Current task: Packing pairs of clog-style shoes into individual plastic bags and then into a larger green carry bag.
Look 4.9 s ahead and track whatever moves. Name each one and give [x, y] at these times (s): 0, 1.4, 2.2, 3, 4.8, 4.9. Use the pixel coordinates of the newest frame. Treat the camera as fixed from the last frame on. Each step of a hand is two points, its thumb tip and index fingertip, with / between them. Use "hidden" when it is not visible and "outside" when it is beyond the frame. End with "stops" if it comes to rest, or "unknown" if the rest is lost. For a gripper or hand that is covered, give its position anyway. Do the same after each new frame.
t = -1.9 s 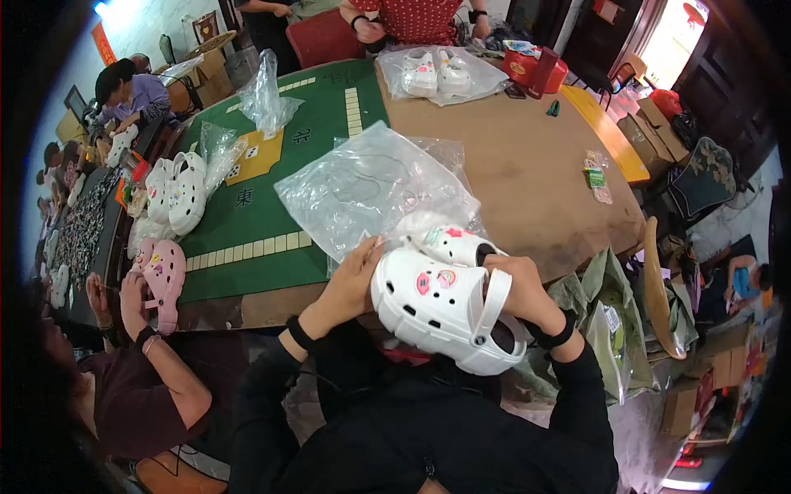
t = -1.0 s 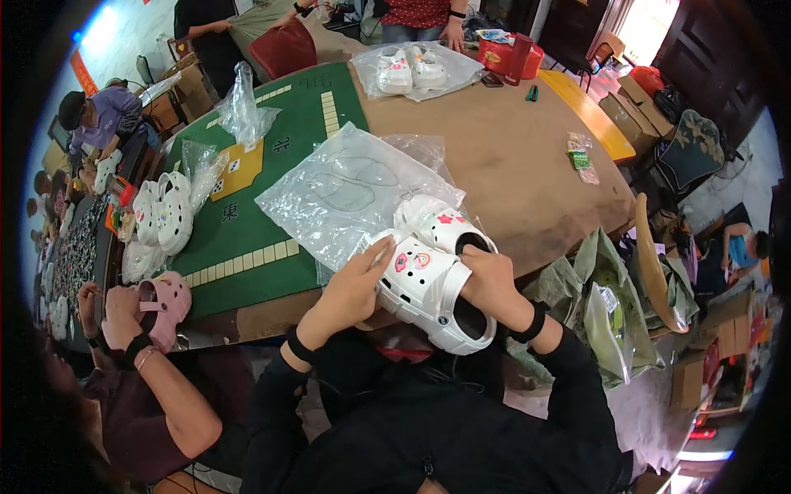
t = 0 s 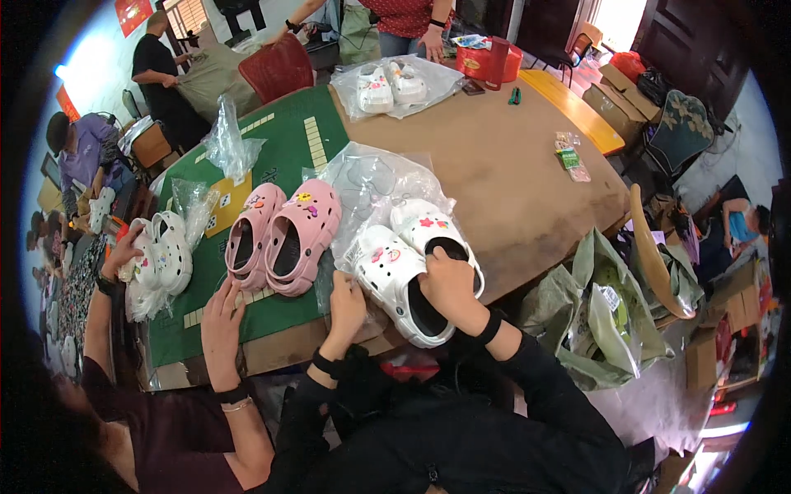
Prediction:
white clog with pink charms: [436, 241] [454, 244] [445, 242] [433, 244] stops
frosted zip bag with barcode label: [383, 198] [377, 191] [374, 188] [383, 188] [370, 212] [366, 211]
pink clog with charms: [253, 235] [253, 235] [246, 222] [283, 151] stops
pink clog with charms: [302, 236] [302, 236] [295, 218] [354, 132] stops
left hand: [356, 282]/[350, 277] [359, 279]/[339, 257] [267, 222]/[264, 218] [376, 226]/[366, 199] [372, 301]/[366, 287] [366, 303]/[352, 289]
right hand: [422, 276]/[432, 273] [476, 205]/[476, 210] [455, 272]/[460, 258] [437, 290]/[448, 276] [434, 298]/[441, 285] [432, 307]/[437, 287]

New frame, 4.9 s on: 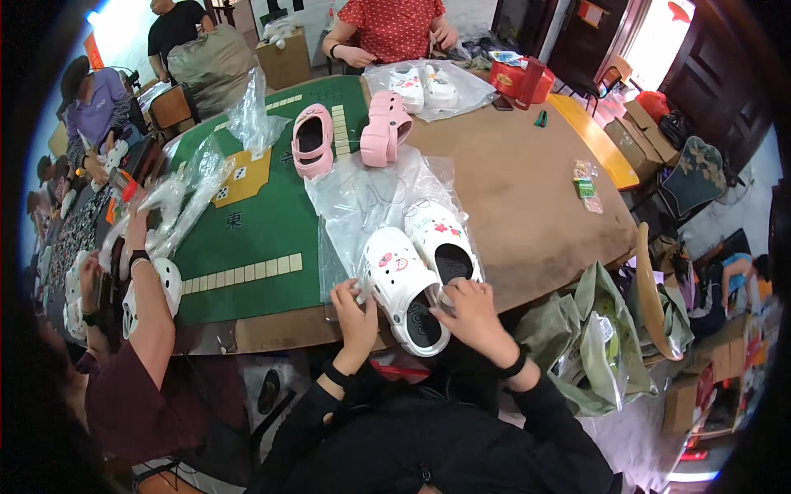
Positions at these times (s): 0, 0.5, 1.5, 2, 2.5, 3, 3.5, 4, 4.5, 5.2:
white clog with pink charms: [405, 290] [407, 289] [407, 289] [407, 289] [407, 289] [407, 289] [403, 290] [394, 280] [406, 247] [494, 217]
white clog with pink charms: [444, 247] [444, 247] [444, 247] [444, 247] [444, 247] [444, 247] [448, 262] [442, 259] [462, 236] [542, 205]
frosted zip bag with barcode label: [386, 207] [376, 204] [368, 208] [373, 205] [376, 203] [383, 203] [388, 200] [382, 193] [389, 184] [487, 159]
pink clog with charms: [384, 128] [384, 128] [355, 116] stops
left hand: [370, 298]/[358, 282] [368, 295]/[360, 282] [384, 307]/[374, 290] [379, 306]/[371, 290] [373, 296]/[363, 283] [371, 296]/[355, 286] [367, 287]/[362, 276] [352, 258]/[347, 250] [363, 231]/[358, 222] [462, 218]/[469, 195]
right hand: [436, 313]/[444, 294] [435, 208]/[444, 191] [351, 148]/[348, 128] [317, 186]/[319, 152] [453, 207]/[440, 184] [462, 227]/[458, 210] [478, 234]/[481, 226] [472, 239]/[472, 237] [484, 227]/[471, 225] [562, 216]/[549, 206]

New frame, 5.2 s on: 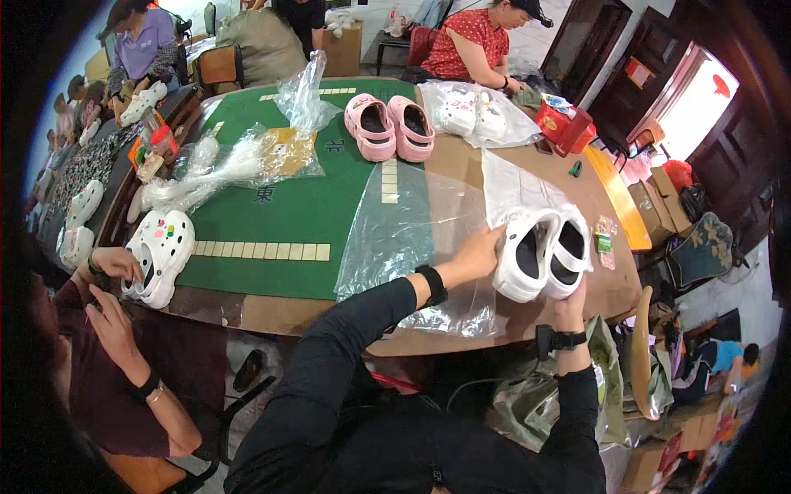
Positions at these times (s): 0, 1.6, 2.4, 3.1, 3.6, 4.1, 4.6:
frosted zip bag with barcode label: [525, 198] [536, 210] stops
clear plastic bag: [305, 99] [309, 85] [463, 170] [468, 241] [437, 246] [430, 243] [424, 241]
left hand: [492, 247]/[504, 228] [278, 112]/[274, 101] [376, 144]/[403, 71] [401, 185]/[407, 185] [389, 176]/[384, 177] [374, 162]/[373, 172] [375, 223]/[355, 196]
right hand: [580, 265]/[570, 253] [541, 298]/[561, 279] [479, 202]/[496, 159] [517, 202]/[506, 201] [506, 214]/[493, 213] [508, 191]/[516, 204] [430, 277]/[435, 242]

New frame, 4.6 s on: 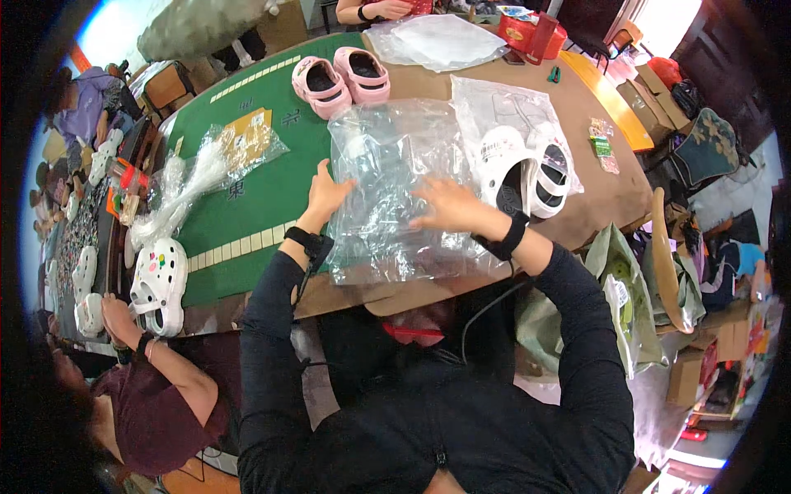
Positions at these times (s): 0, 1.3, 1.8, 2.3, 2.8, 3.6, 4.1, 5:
clear plastic bag: [402, 188] [383, 222] stops
left hand: [350, 184]/[323, 162] [332, 337]/[331, 337] [363, 337]/[363, 338] [350, 336]/[352, 336] [341, 329]/[346, 329] [374, 306]/[369, 280] [342, 221]/[328, 187] [397, 181]/[388, 153]
right hand: [417, 223]/[414, 186] [418, 283]/[406, 271] [408, 287]/[399, 261] [404, 285]/[397, 260] [407, 282]/[401, 258] [416, 274]/[409, 249] [420, 290]/[421, 253] [553, 225]/[571, 195]

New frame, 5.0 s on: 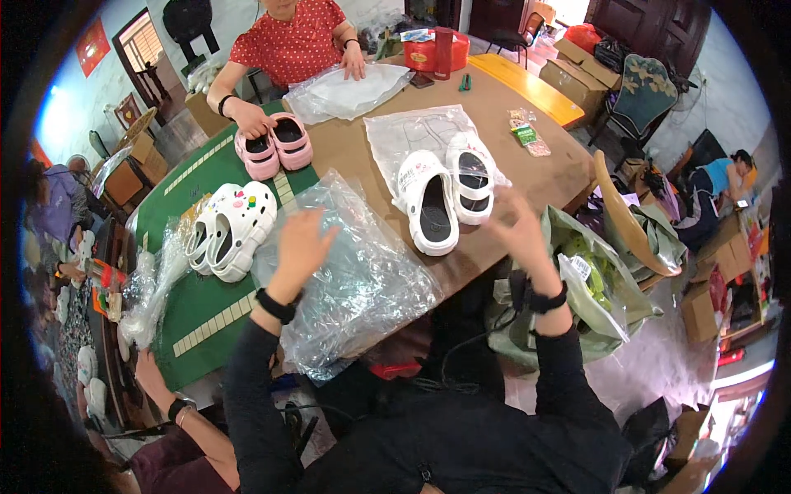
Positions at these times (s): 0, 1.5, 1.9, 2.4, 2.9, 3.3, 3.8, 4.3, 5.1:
white clog with pink charms: [428, 201] [430, 203] [431, 204] [425, 179] [411, 159] [399, 165] stops
white clog with pink charms: [471, 178] [471, 178] [471, 178] [471, 178] [462, 151] [451, 157] [451, 157] [447, 152] [448, 163]
frosted zip bag with barcode label: [426, 148] [426, 149] [428, 153] [429, 152] [426, 163] [420, 169] [416, 175] [424, 179] [421, 183]
left hand: [333, 231]/[319, 207] [412, 199]/[414, 184] [404, 205]/[399, 197] [400, 209]/[400, 201] [420, 226]/[421, 216] [385, 232]/[385, 221] [390, 239]/[389, 224] [391, 241]/[386, 236] [357, 226]/[350, 219]
right hand: [482, 228]/[493, 194] [434, 233]/[438, 179] [449, 264]/[446, 222] [451, 224]/[445, 198] [454, 186]/[450, 159] [471, 200]/[473, 174] [468, 191]/[481, 177] [507, 207]/[507, 210] [493, 223]/[494, 229]

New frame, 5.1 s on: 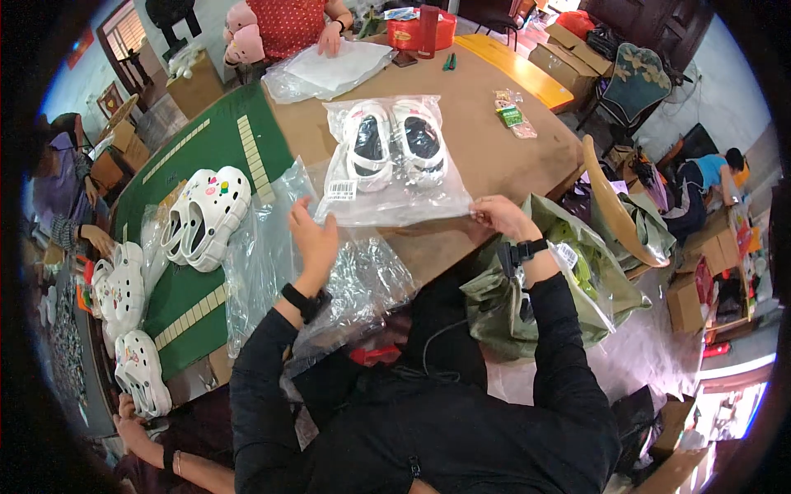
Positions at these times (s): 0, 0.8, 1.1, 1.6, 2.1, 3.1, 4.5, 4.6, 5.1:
white clog with pink charms: [367, 146] [362, 154] [362, 157] [370, 161] [369, 162] [410, 181] [527, 253] [529, 250] [532, 243]
white clog with pink charms: [420, 143] [411, 165] [412, 168] [423, 162] [424, 162] [470, 181] [578, 266] [578, 263] [574, 269]
frosted zip bag with barcode label: [393, 164] [379, 177] [379, 178] [395, 169] [397, 173] [438, 183] [546, 268] [545, 266] [541, 263]
left hand: [325, 211]/[318, 205] [431, 251]/[432, 260] [392, 232]/[394, 241] [315, 209]/[319, 216] [316, 215]/[320, 221] [431, 242]/[436, 242] [488, 263]/[493, 255] [491, 245]/[490, 238] [471, 262]/[488, 244]
right hand: [471, 206]/[472, 212] [435, 249]/[437, 253] [448, 244]/[454, 248] [484, 215]/[491, 222] [480, 208]/[492, 198] [475, 179]/[492, 155] [515, 296]/[517, 288] [513, 295]/[514, 287] [495, 294]/[495, 273]

